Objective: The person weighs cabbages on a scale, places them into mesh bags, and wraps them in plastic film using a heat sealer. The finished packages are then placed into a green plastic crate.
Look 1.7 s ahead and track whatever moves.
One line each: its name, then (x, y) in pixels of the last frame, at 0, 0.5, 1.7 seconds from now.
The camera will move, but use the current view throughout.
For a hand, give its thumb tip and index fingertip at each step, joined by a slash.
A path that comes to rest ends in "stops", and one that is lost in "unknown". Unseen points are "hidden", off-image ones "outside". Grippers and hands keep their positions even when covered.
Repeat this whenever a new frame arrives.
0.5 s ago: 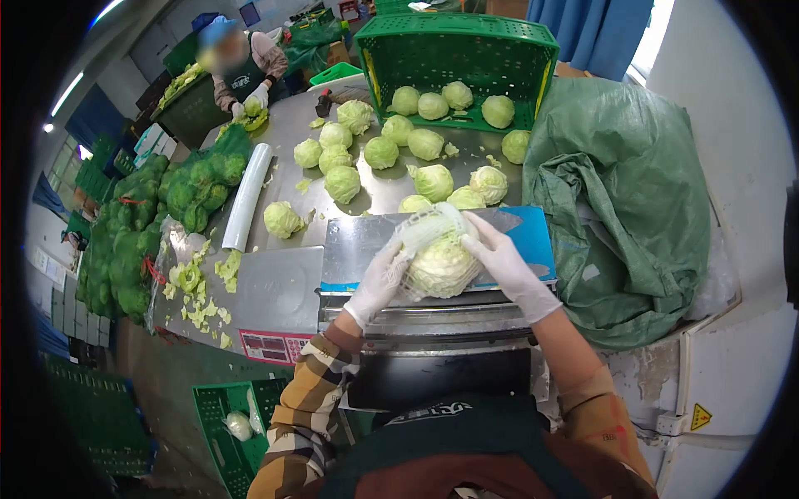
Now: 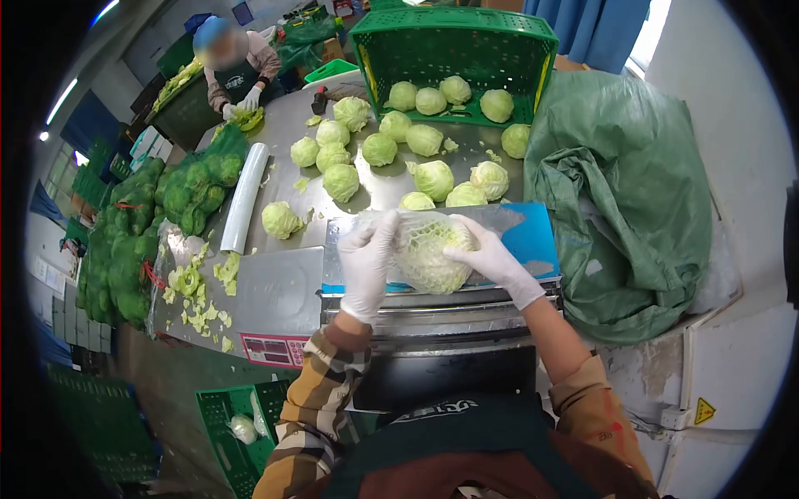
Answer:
white foam mesh sleeve: (422, 245) (428, 248) (418, 260)
left hand: (396, 222)/(401, 218) (406, 242)/(410, 238) (289, 327)/(314, 317)
right hand: (446, 251)/(453, 215) (458, 244)/(457, 221) (605, 293)/(593, 288)

